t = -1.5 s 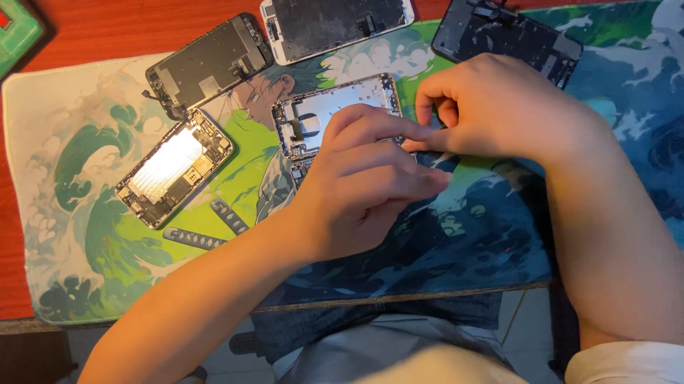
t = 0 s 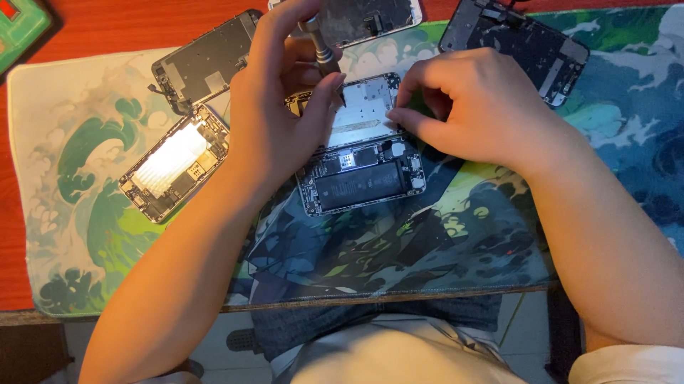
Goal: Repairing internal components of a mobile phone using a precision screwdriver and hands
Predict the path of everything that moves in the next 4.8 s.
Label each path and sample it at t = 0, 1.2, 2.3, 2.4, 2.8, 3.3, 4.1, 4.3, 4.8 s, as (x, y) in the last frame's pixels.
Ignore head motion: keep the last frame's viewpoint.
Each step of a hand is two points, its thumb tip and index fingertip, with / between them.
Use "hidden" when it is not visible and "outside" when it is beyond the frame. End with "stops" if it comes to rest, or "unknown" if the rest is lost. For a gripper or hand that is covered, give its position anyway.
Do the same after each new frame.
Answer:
silver precision screwdriver: (325, 57) (352, 93) (424, 166) (424, 166) (427, 170) (423, 168) (378, 117) (371, 107) (367, 104)
left hand: (336, 78)/(319, 14) (366, 115)/(338, 55) (423, 184)/(442, 144) (422, 181)/(443, 143) (425, 185)/(448, 149) (423, 180)/(441, 146) (386, 138)/(371, 81) (382, 128)/(356, 67) (382, 130)/(348, 64)
right hand: (396, 122)/(401, 101) (398, 126)/(392, 103) (442, 143)/(455, 134) (444, 143)/(453, 133) (444, 139)/(453, 136) (444, 143)/(451, 136) (407, 167)/(415, 160) (400, 163)/(408, 158) (398, 156)/(403, 148)

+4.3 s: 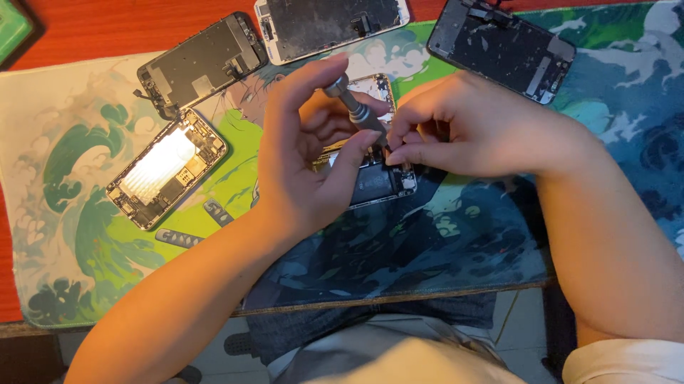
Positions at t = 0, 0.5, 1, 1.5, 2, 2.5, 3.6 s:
silver precision screwdriver: (358, 111) (354, 108) (408, 170) (412, 169) hidden hidden hidden
left hand: (370, 132)/(341, 72) (370, 134)/(332, 69) (414, 187)/(422, 143) (416, 188)/(428, 145) (449, 203)/(457, 203) (451, 220)/(450, 210) (384, 142)/(385, 88)
right hand: (390, 165)/(398, 160) (387, 158)/(393, 151) (428, 145)/(437, 136) (430, 148)/(436, 137) (423, 151)/(441, 136) (428, 151)/(435, 139) (408, 155)/(432, 135)

